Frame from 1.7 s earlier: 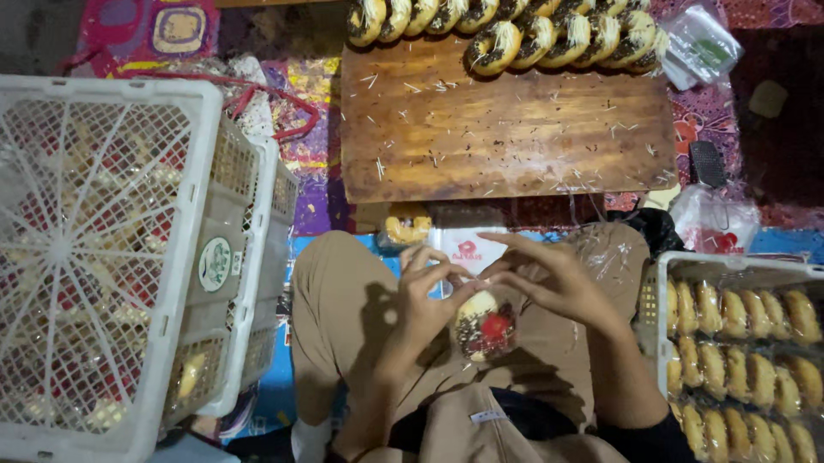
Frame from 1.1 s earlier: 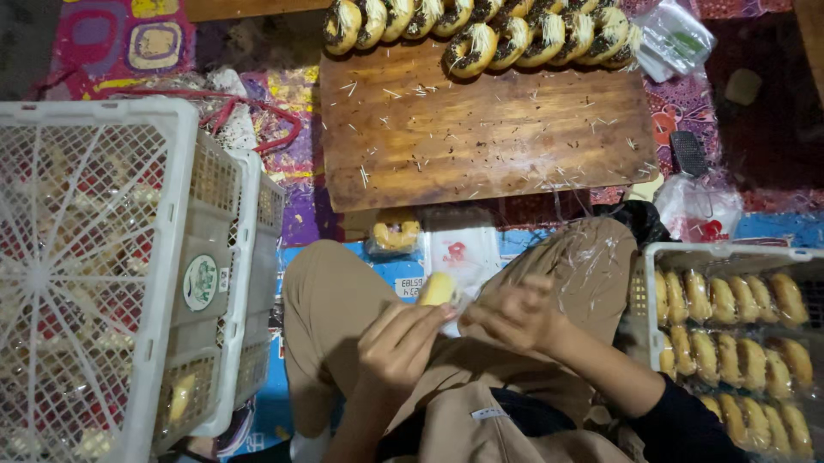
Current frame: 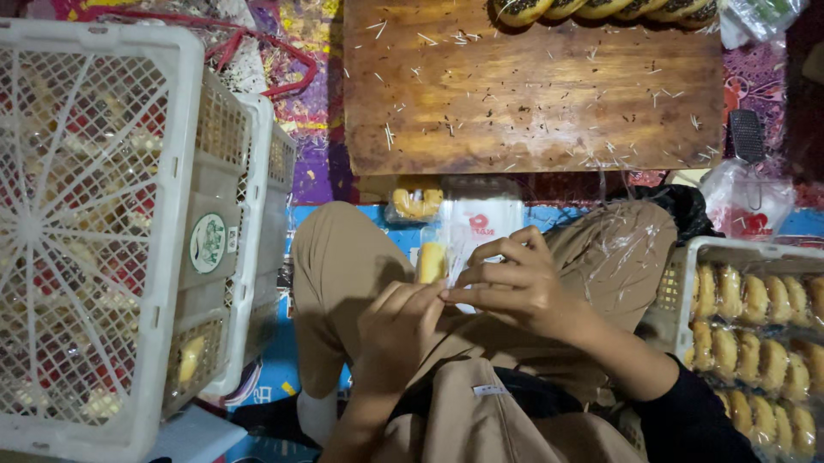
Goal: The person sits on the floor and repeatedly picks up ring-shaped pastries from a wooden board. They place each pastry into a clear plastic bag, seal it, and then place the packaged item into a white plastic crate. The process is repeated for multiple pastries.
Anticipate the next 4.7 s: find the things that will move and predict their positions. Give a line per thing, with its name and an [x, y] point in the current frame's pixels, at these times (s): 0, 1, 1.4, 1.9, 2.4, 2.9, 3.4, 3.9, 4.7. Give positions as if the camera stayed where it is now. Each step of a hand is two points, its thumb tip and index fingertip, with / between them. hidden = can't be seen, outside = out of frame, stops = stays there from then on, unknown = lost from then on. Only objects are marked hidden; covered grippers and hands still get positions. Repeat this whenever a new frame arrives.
bagged ring pastry: [433, 264] [430, 296] [379, 291] [413, 203] [419, 227] [585, 375] outside hidden hidden
stack of bagged pastries: [417, 203] [417, 203] [417, 203] [417, 203] [438, 228] [698, 345] outside outside hidden
left hand: [442, 298]/[437, 287] [396, 270]/[394, 270] [354, 299]/[346, 302] [397, 207]/[380, 208] [409, 227]/[404, 218] [581, 399]/[611, 357] [641, 429]/[676, 339] [451, 274]/[444, 244] [468, 266]/[457, 243]
right hand: [460, 306]/[446, 294] [464, 301]/[451, 265] [409, 293]/[410, 299] [466, 200]/[474, 188] [430, 224]/[425, 206] [562, 382]/[572, 338] outside [726, 443]/[779, 438] [487, 225]/[487, 218]

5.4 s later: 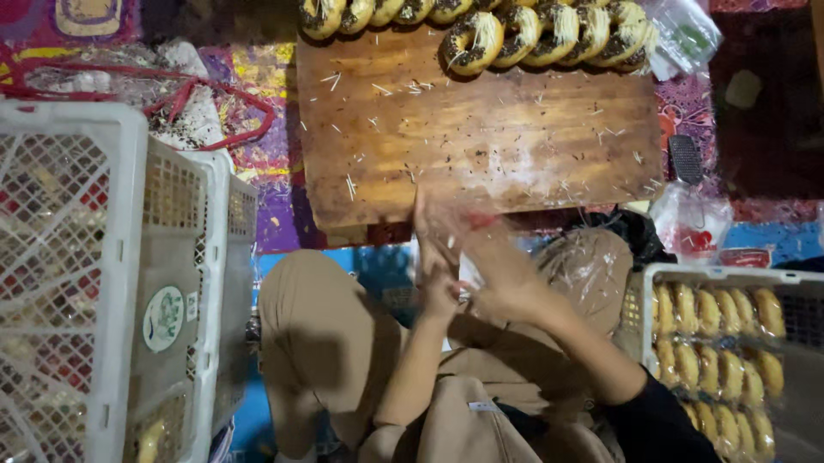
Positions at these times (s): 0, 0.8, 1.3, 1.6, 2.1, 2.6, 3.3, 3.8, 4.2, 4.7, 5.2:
chocolate and cheese ring pastry: [472, 44] [427, 229] [419, 280] [425, 296] [517, 406] [456, 365] [348, 323] [386, 252] stops
clear bag with red logo: [463, 229] [338, 219] [401, 259] [422, 291] [514, 402] [464, 359] [348, 323] [386, 253] stops
clear bag with red logo: hidden hidden hidden hidden hidden hidden [447, 265] [445, 265] [447, 268] [485, 257] [426, 251]
left hand: [453, 241]/[450, 218] [287, 236]/[322, 200] [390, 263]/[403, 235] [425, 299]/[447, 249] [461, 359]/[459, 351] [435, 373]/[443, 355] [322, 338]/[320, 339] [373, 245]/[362, 247] [444, 256]/[433, 243] [506, 310]/[520, 289] [390, 219]/[411, 214]
right hand: [465, 282]/[461, 230] [438, 257]/[474, 179] [436, 312]/[460, 232] [475, 305]/[496, 256] [511, 360]/[497, 337] [492, 311]/[491, 304] [378, 314]/[381, 323] [450, 242]/[449, 225] [467, 281]/[452, 268] [459, 274]/[444, 237] [475, 316]/[465, 300]

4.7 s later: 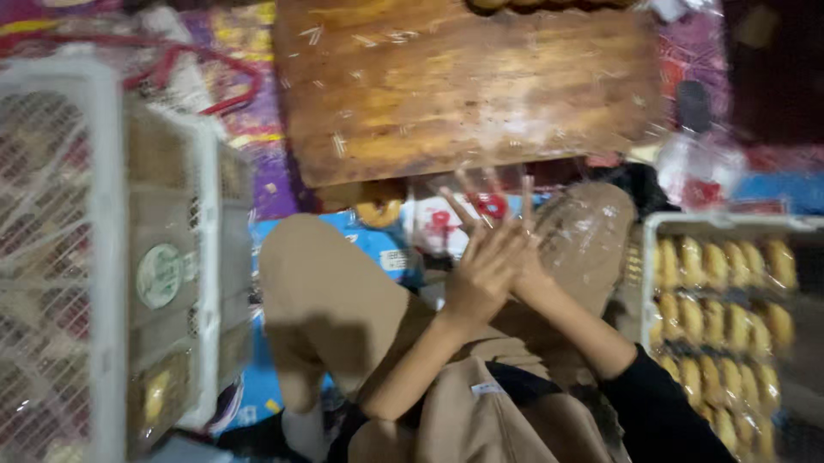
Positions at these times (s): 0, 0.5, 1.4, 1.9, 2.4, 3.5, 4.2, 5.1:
chocolate and cheese ring pastry: outside outside outside [431, 185] [435, 205] [455, 261] [349, 267] [388, 198]
clear bag with red logo: [489, 202] [427, 192] [357, 146] [410, 178] [428, 206] [463, 261] [349, 267] [388, 199]
left hand: [511, 262]/[527, 239] [394, 165]/[416, 160] [350, 168]/[349, 145] [388, 188]/[404, 158] [431, 215]/[436, 186] [436, 303]/[443, 288] [322, 282]/[317, 283] [474, 213]/[465, 205]
right hand: [464, 223]/[449, 183] [477, 264]/[468, 248] [518, 37]/outside [444, 228]/[488, 158] [503, 220]/[539, 176] [516, 238]/[507, 223] [387, 266]/[385, 271] [476, 241]/[470, 227]

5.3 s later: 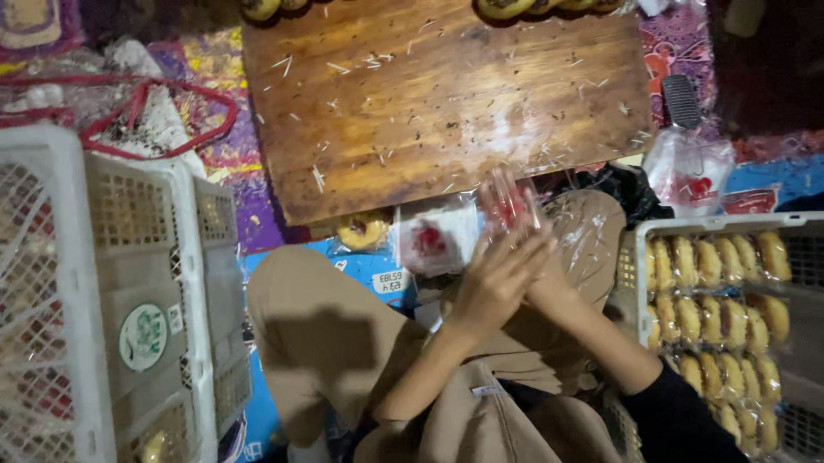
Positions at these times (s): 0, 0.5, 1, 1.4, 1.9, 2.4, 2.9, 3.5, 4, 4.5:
chocolate and cheese ring pastry: [503, 5] outside [408, 215] [386, 255] [463, 377] [467, 362] [350, 406] [347, 310] [364, 241] [348, 246]
clear bag with red logo: [507, 210] [312, 209] [334, 202] [378, 233] [465, 362] [465, 329] [359, 383] [348, 309] [364, 242] [348, 247]
clear bag with red logo: [433, 239] [433, 239] [433, 239] [433, 239] [433, 239] [433, 239] [433, 239] [433, 239] [432, 249] [521, 207]
left hand: [530, 269]/[534, 236] [279, 202]/[294, 194] [299, 225]/[329, 186] [367, 240]/[383, 196] [430, 300]/[431, 279] [455, 350]/[446, 347] [323, 342]/[324, 342] [319, 324]/[313, 324] [347, 248]/[331, 244] [540, 276]/[540, 242]
right hand: [484, 238]/[487, 194] [508, 52]/outside [428, 241]/[459, 158] [424, 276]/[437, 206] [477, 328]/[447, 289] [480, 359]/[474, 335] [477, 261]/[459, 224] [392, 301]/[397, 297] [445, 232]/[445, 227] [510, 253]/[516, 219]

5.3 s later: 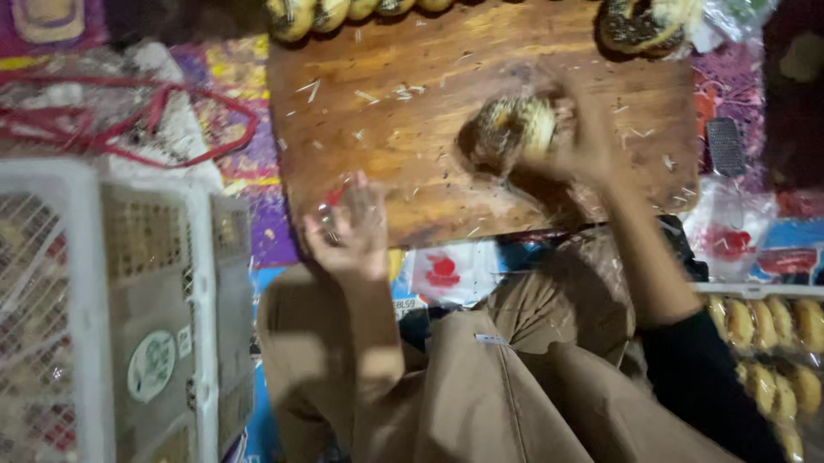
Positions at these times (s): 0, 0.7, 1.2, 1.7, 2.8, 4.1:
chocolate and cheese ring pastry: [515, 131] outside outside outside [409, 433] hidden
clear bag with red logo: [339, 210] [376, 318] [398, 358] [367, 412] [399, 401] outside
left hand: [305, 220]/[331, 193] [335, 256]/[360, 230] [358, 278]/[380, 254] [339, 311]/[344, 266] [422, 333]/[429, 252] [364, 433]/[365, 433]
right hand: [515, 155]/[548, 67] [456, 330]/[523, 267] [454, 373]/[515, 299] [471, 360]/[534, 307] [486, 346]/[509, 287] [549, 278]/[550, 244]

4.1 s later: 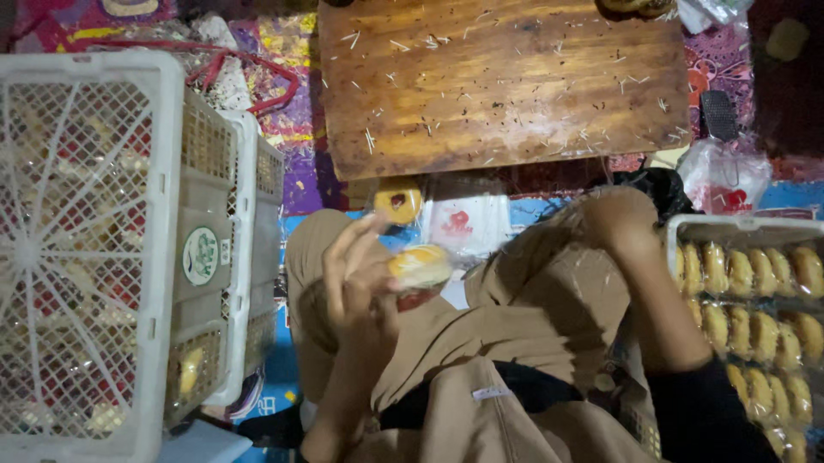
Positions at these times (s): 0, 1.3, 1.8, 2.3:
chocolate and cheese ring pastry: [416, 271] [400, 212] [417, 239] [715, 307]
clear bag with red logo: [416, 275] [400, 213] [417, 239] [712, 310]
left hand: [391, 272]/[393, 268] [385, 211]/[361, 202] [433, 250]/[408, 232] [503, 271]/[511, 249]
right hand: [555, 224]/[556, 196] [401, 206]/[431, 189] [442, 237]/[457, 205] [710, 319]/[732, 305]

